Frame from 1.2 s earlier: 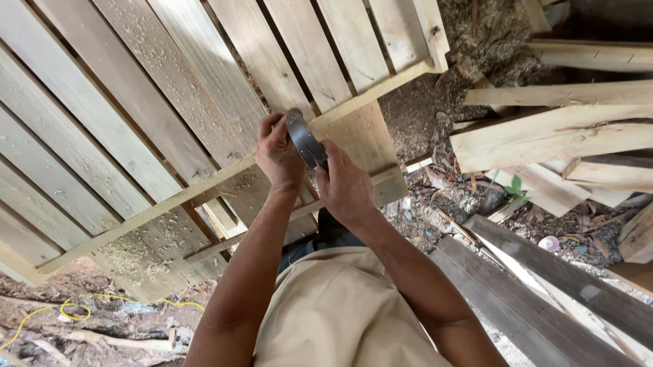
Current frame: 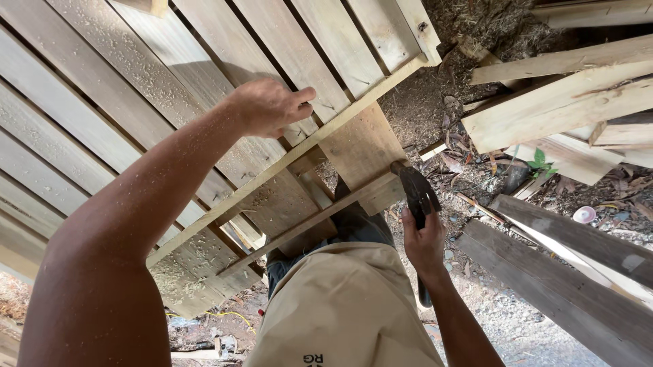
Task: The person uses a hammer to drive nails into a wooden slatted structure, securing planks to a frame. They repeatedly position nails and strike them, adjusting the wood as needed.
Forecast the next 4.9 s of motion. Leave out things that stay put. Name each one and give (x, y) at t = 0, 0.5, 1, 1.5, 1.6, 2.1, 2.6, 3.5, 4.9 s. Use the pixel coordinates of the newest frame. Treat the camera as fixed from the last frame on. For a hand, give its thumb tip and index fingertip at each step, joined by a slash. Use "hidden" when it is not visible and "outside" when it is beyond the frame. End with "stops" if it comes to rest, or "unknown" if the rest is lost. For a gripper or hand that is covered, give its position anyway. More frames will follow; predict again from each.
black claw hammer: (419, 202) (408, 192) (406, 194) (403, 193) (403, 193) (402, 190) (348, 177) (324, 152) (372, 165)
left hand: (281, 125)/(302, 109) (278, 134)/(308, 112) (278, 137)/(305, 114) (280, 139)/(306, 118) (281, 141)/(307, 116) (279, 135)/(305, 116) (294, 125)/(312, 114) (297, 124)/(307, 110) (243, 121)/(217, 124)
right hand: (406, 211)/(413, 199) (395, 201)/(406, 186) (394, 204)/(406, 188) (391, 203)/(401, 190) (391, 202)/(404, 186) (391, 202)/(399, 193) (341, 197)/(348, 179) (326, 171)/(332, 156) (371, 181)/(381, 166)

